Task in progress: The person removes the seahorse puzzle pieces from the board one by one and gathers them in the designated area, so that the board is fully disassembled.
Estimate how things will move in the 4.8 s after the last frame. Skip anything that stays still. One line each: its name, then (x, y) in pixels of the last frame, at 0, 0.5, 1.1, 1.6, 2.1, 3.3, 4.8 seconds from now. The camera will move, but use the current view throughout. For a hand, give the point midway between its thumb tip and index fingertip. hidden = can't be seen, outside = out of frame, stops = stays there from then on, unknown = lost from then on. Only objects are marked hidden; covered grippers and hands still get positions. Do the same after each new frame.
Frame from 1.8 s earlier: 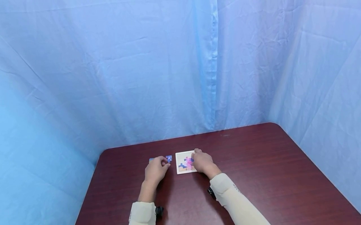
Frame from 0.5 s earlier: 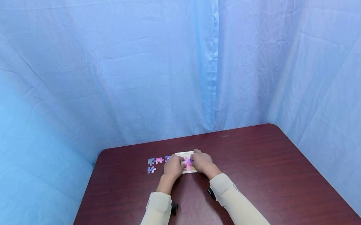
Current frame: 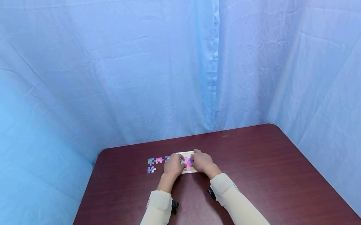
pink puzzle piece: (188, 161) (187, 160) (185, 159) (177, 160) (168, 163) (160, 169) (159, 169)
left hand: (187, 161) (187, 160) (185, 157) (178, 157) (170, 160) (160, 164) (193, 160)

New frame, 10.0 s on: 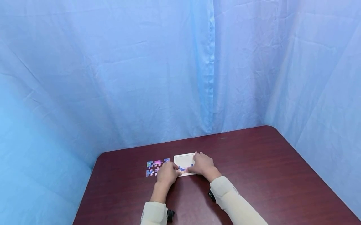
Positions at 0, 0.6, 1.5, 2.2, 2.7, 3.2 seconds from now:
blue and peach corner puzzle piece: (180, 170) (180, 170) (164, 171) (151, 180) stops
left hand: (183, 169) (182, 171) (169, 171) (153, 179) (151, 180) (149, 178)

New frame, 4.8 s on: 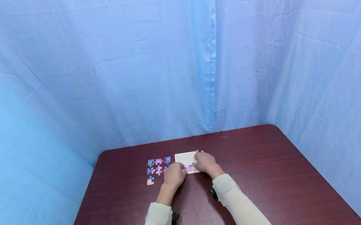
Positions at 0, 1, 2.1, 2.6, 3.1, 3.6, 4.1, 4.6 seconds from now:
pink and peach puzzle piece: (189, 168) (187, 167) (166, 177) (160, 179) stops
left hand: (188, 168) (188, 166) (167, 175) (159, 178) (159, 176) (176, 174) (192, 168) (196, 168)

